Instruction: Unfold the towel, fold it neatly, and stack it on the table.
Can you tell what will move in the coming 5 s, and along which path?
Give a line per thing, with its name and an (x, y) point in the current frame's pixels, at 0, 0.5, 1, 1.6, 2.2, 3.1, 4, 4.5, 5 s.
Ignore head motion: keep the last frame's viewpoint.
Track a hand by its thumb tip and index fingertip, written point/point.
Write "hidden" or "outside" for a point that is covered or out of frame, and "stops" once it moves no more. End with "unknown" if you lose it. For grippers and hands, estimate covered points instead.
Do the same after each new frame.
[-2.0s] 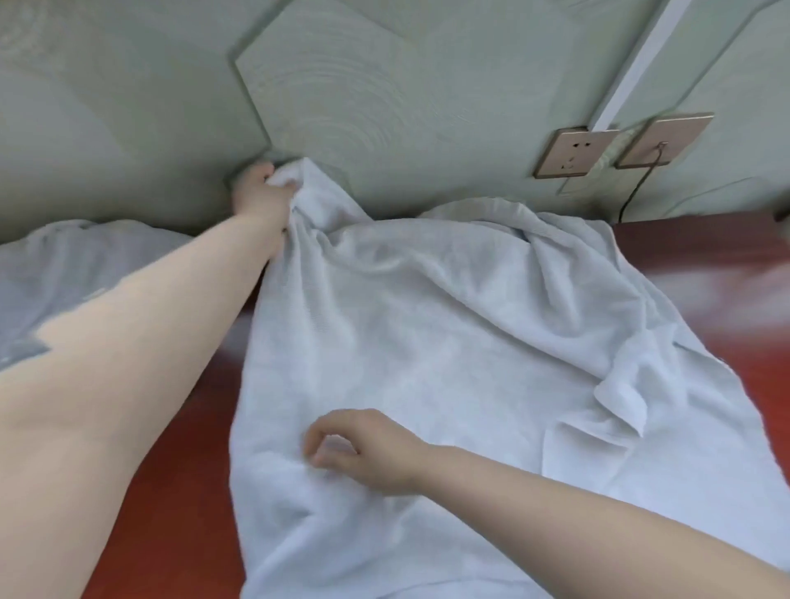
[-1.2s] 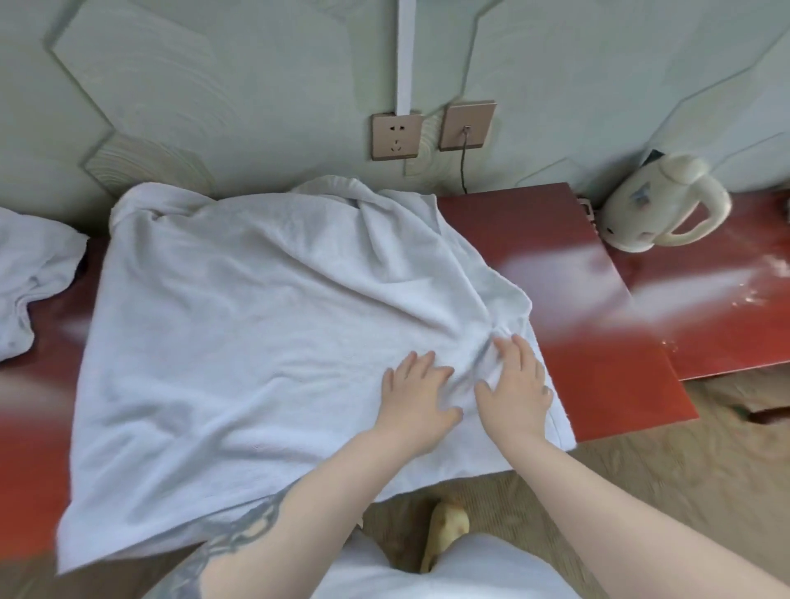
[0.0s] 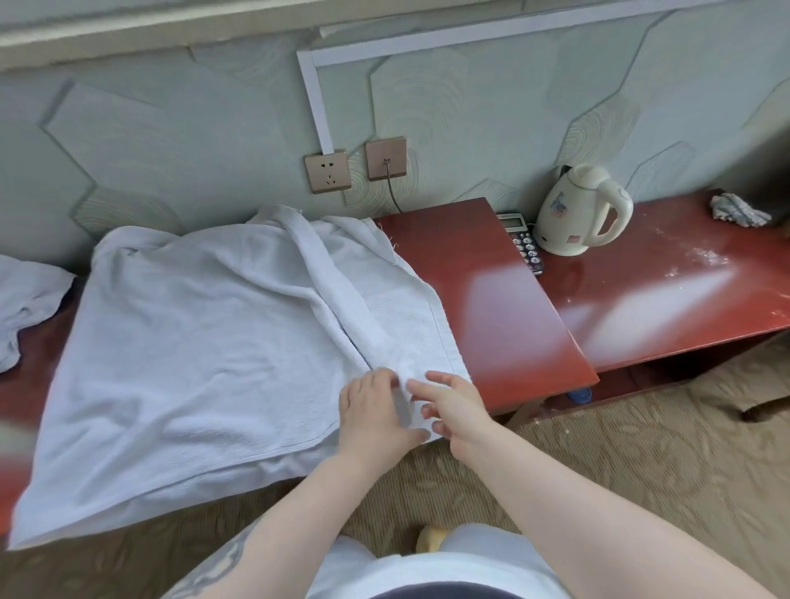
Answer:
white towel: (241, 358) (227, 350) (219, 341) (255, 317) (265, 330) (245, 359) (338, 340) (353, 342) (317, 357)
left hand: (426, 422)/(400, 387) (329, 373)/(336, 388) (297, 355)/(275, 355) (337, 319)/(327, 324) (425, 351)/(421, 355) (460, 365)/(465, 357) (500, 348)/(506, 334) (523, 358)/(515, 334) (512, 373)/(503, 354)
right hand: (405, 389)/(422, 379) (322, 295)/(336, 305) (267, 297)/(300, 280) (358, 164)/(345, 181) (443, 360)/(452, 339) (461, 370)/(456, 379) (515, 347)/(508, 348) (530, 343)/(512, 340) (457, 382)/(454, 390)

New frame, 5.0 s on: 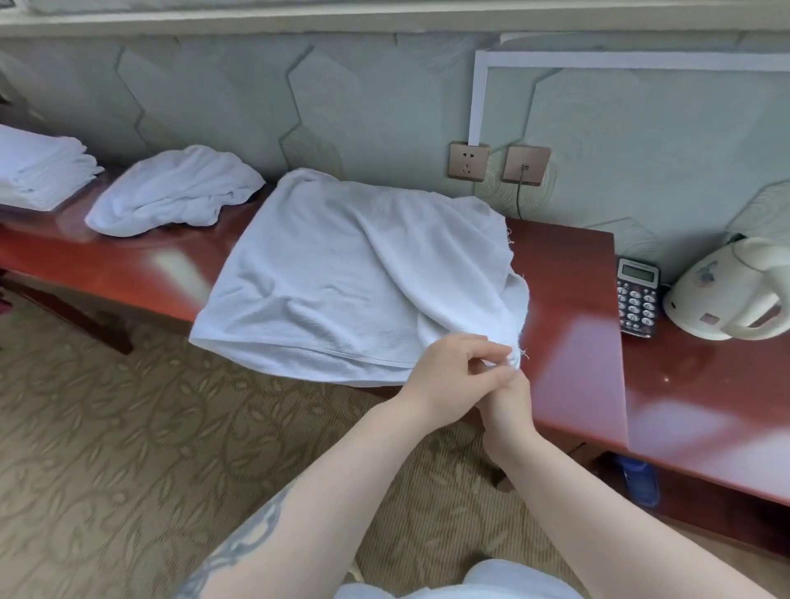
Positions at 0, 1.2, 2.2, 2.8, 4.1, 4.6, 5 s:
white towel: (368, 282) (346, 277) (361, 273) (364, 279) (348, 283) (342, 277) (329, 279)
left hand: (510, 368)/(514, 352) (388, 338)/(397, 362) (321, 328)/(327, 329) (319, 355)/(319, 348) (269, 331)/(278, 332) (220, 309)/(241, 306) (194, 313)/(206, 312)
right hand: (468, 360)/(462, 364) (526, 361)/(519, 355) (543, 372)/(534, 372) (517, 365)/(524, 370) (323, 345)/(322, 353) (325, 344)/(328, 347) (282, 337)/(290, 340)

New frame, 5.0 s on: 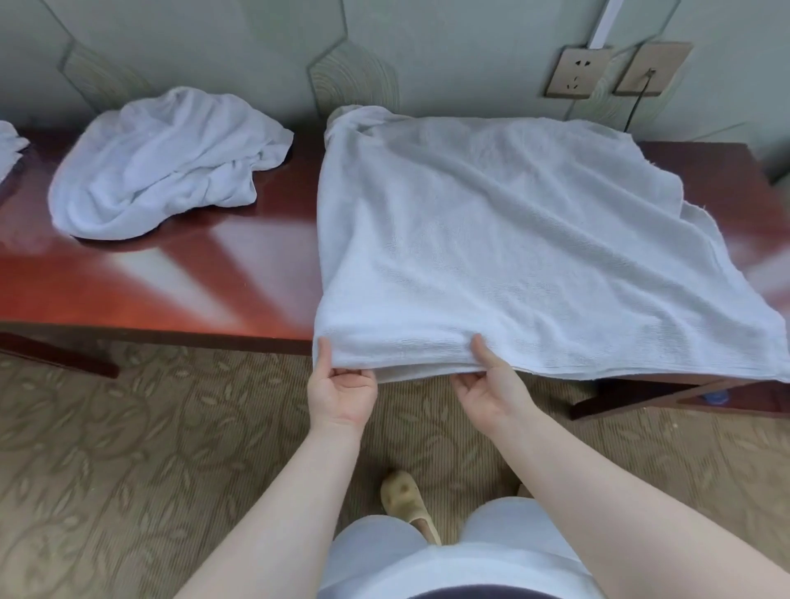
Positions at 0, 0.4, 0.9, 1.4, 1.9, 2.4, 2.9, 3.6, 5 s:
white towel: (525, 253) (518, 259) (508, 263) (507, 260) (505, 255) (519, 251) (590, 246) (638, 244) (662, 227)
left hand: (335, 332)/(340, 326) (324, 369)/(326, 370) (319, 374)/(320, 383) (307, 382)/(306, 388) (322, 369)/(318, 363) (370, 314)/(365, 305) (544, 283)/(529, 273) (712, 292)/(715, 277) (705, 293)/(692, 277)
right hand: (465, 338)/(463, 339) (423, 368)/(425, 370) (460, 389)/(466, 393) (448, 378)/(456, 390) (484, 364)/(492, 369) (716, 369)/(703, 369) (762, 376)/(750, 376) (785, 367)/outside (750, 295)/(772, 300)

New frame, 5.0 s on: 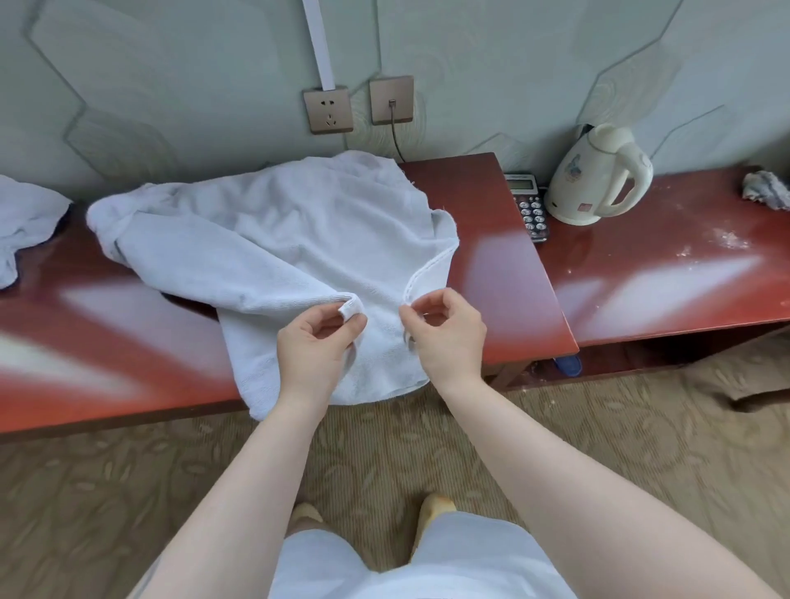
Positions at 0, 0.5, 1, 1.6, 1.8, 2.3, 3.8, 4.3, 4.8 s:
white towel: (302, 266) (236, 251) (199, 229) (221, 230) (238, 228) (265, 218) (290, 252) (301, 258) (279, 263)
left hand: (362, 316)/(353, 302) (299, 277)/(302, 260) (274, 258)/(273, 244) (263, 240)/(280, 240) (261, 237)/(276, 235) (276, 243)/(274, 241) (264, 237)/(266, 228) (260, 245)/(253, 232) (299, 406)/(284, 435)
right hand: (403, 310)/(414, 312) (298, 258)/(324, 264) (274, 256)/(278, 242) (280, 263)/(288, 235) (277, 256)/(280, 234) (291, 252)/(293, 245) (272, 246)/(269, 223) (272, 244)/(263, 226) (277, 248)/(275, 234)

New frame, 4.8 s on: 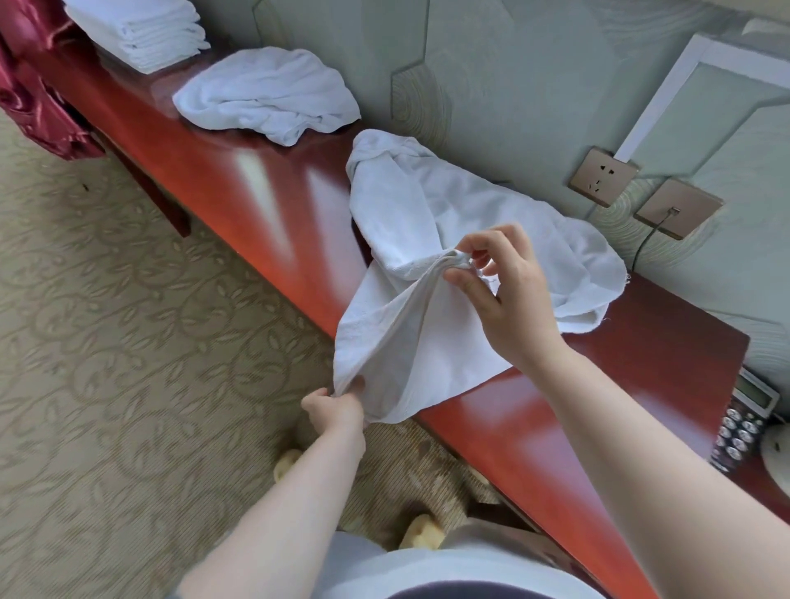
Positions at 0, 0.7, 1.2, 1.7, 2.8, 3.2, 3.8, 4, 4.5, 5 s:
white towel: (444, 272) (442, 267) (438, 274) (439, 275) (477, 165) outside outside outside outside outside
left hand: (360, 382)/(334, 390) (357, 357)/(352, 380) (357, 397)/(340, 403) (368, 388)/(367, 399) (250, 124)/(246, 124) outside outside unknown
right hand: (453, 264)/(461, 252) (457, 257)/(468, 242) (450, 277)/(459, 264) (450, 280)/(457, 267) (609, 19)/outside outside unknown

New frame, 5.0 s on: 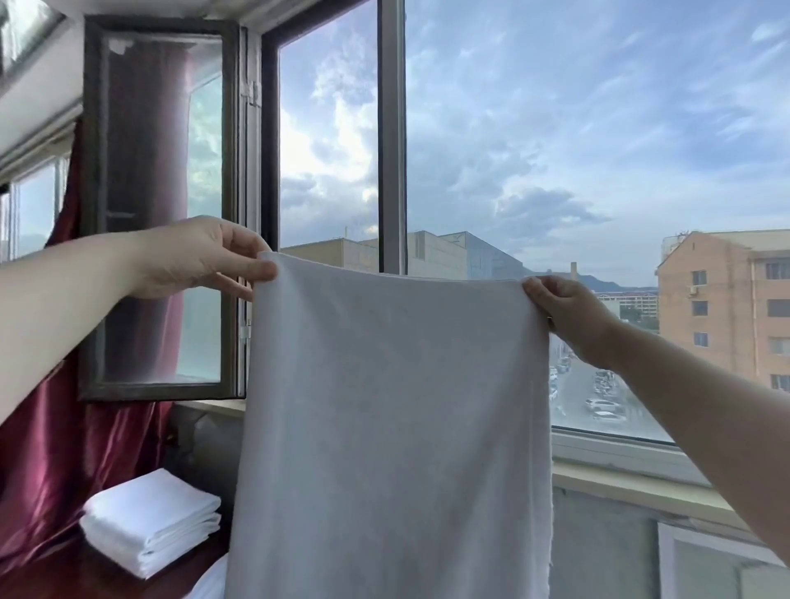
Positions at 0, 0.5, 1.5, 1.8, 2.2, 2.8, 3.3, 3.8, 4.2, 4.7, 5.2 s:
white towel: (395, 432) (384, 401) (355, 416) (350, 431) (363, 447) (745, 529) outside outside outside outside outside
left hand: (284, 275)/(281, 280) (252, 248)/(243, 238) (225, 244)/(225, 242) (216, 245)/(214, 244) (256, 290)/(250, 290) (586, 287)/(587, 291) outside outside outside outside outside
right hand: (523, 278)/(514, 292) (499, 245)/(487, 260) (492, 258)/(486, 262) (482, 251)/(495, 273) (514, 310)/(527, 333) outside (718, 492)/(703, 493) outside/(517, 592) outside outside outside

